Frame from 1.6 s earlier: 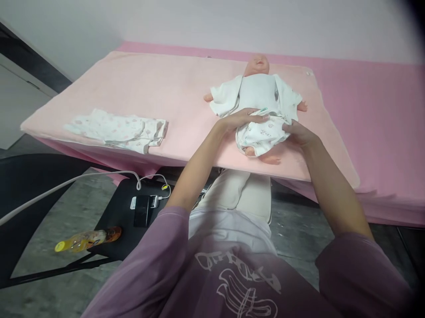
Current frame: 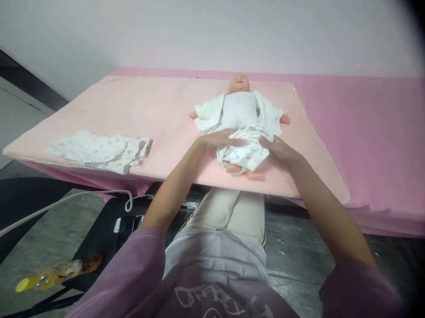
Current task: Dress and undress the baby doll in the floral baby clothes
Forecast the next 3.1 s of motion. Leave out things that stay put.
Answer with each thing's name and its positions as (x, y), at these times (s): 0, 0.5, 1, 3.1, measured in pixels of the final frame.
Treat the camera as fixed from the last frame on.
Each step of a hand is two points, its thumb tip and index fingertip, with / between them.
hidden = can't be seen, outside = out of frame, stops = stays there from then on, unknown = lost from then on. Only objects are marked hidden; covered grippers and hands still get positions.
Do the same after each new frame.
white floral baby pants: (246, 150) (246, 148) (244, 146) (258, 154)
left hand: (247, 146)/(250, 141) (245, 138)/(251, 138) (237, 151)/(246, 147) (249, 161)/(259, 144)
right hand: (257, 140)/(247, 138) (256, 154)/(245, 150) (251, 154)/(243, 140) unknown

